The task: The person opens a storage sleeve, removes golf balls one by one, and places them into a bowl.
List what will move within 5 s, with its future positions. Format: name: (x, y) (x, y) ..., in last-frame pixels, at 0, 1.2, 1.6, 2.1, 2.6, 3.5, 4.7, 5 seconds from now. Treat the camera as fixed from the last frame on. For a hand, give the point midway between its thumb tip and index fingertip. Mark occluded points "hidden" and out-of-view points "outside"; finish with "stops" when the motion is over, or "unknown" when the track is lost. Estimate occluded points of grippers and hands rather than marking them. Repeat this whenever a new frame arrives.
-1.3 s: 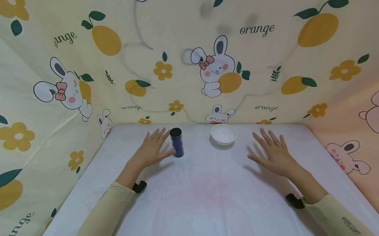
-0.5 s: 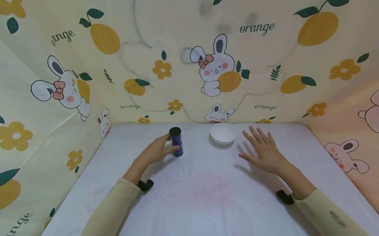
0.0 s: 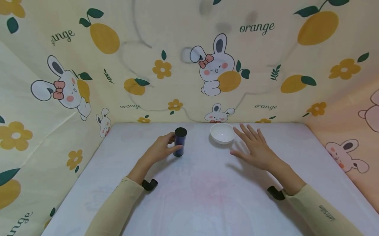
clear plastic storage sleeve: (179, 144) (191, 141) (195, 146) (197, 149) stops
black sleeve cap: (181, 132) (201, 135) (206, 142) (209, 146) (210, 146) stops
blue golf ball: (180, 138) (197, 138) (201, 144) (203, 148) stops
blue golf ball: (179, 144) (190, 142) (193, 146) (194, 149) stops
blue golf ball: (178, 152) (184, 145) (187, 149) stops
left hand: (184, 143) (199, 143) (201, 148) (203, 151) stops
right hand: (236, 140) (216, 139) (214, 142) (212, 147) (212, 149) (214, 151) stops

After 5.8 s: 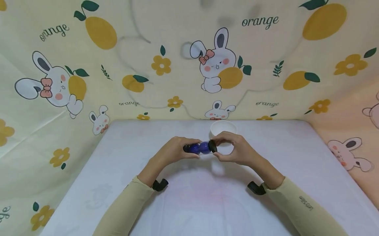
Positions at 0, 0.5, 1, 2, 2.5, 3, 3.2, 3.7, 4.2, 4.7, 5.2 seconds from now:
clear plastic storage sleeve: (198, 147) (198, 147) (196, 146) (193, 145) stops
black sleeve cap: (213, 146) (213, 145) (214, 143) (215, 150) (217, 156) (217, 158) (219, 157) (223, 159) (223, 162) stops
blue golf ball: (204, 147) (204, 147) (202, 145) (199, 144) stops
blue golf ball: (195, 148) (195, 148) (193, 146) (190, 145) stops
blue golf ball: (187, 149) (187, 149) (185, 147) (182, 146) stops
left hand: (204, 150) (204, 150) (201, 148) (198, 146) unknown
right hand: (217, 149) (216, 148) (217, 144) (218, 151) (220, 157) (221, 159) (222, 159) (226, 161) (226, 160) (217, 147) (212, 145)

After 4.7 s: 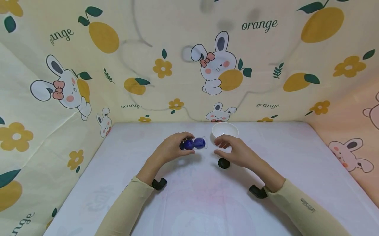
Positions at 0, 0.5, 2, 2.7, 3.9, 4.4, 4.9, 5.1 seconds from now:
blue golf ball: (200, 143) (201, 143) (202, 144) (202, 144) (208, 145) (210, 143) (217, 136) (221, 135)
right hand: (218, 149) (213, 146) (212, 146) (212, 146) (211, 146) (213, 144) (221, 138) (224, 136)

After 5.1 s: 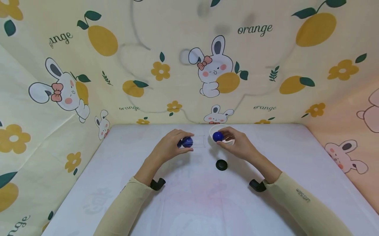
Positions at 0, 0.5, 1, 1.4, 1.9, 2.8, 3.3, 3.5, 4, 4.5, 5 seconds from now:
right hand: (221, 138) (223, 137) (223, 138) (224, 136) (220, 139) (211, 145) stops

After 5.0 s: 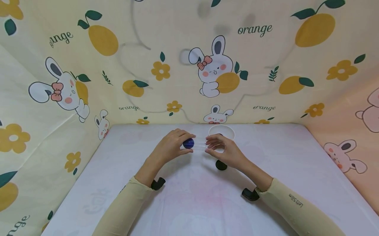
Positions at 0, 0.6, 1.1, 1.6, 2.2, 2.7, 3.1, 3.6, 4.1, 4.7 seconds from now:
blue golf ball: (188, 143) (198, 144) (206, 145) (207, 144) (211, 141) (216, 137) (220, 135) (222, 136) (221, 133) (217, 134)
blue golf ball: hidden (185, 144) (194, 144) (192, 144) (179, 144) stops
right hand: (209, 145) (209, 145) (210, 146) (210, 146) (215, 142) (220, 138) (224, 136) (227, 137) (227, 138) (222, 141)

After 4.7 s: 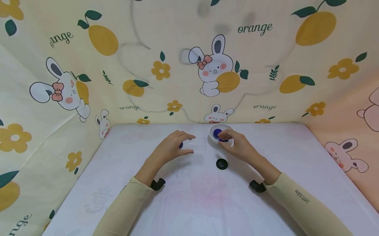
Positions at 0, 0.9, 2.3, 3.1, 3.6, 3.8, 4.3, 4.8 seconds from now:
blue golf ball: (181, 145) (183, 146) hidden (194, 145) (207, 147) (209, 146) (216, 137) (219, 135)
right hand: (222, 140) (215, 145) (211, 146) (211, 147) (211, 148) (212, 146) (220, 139) (223, 136)

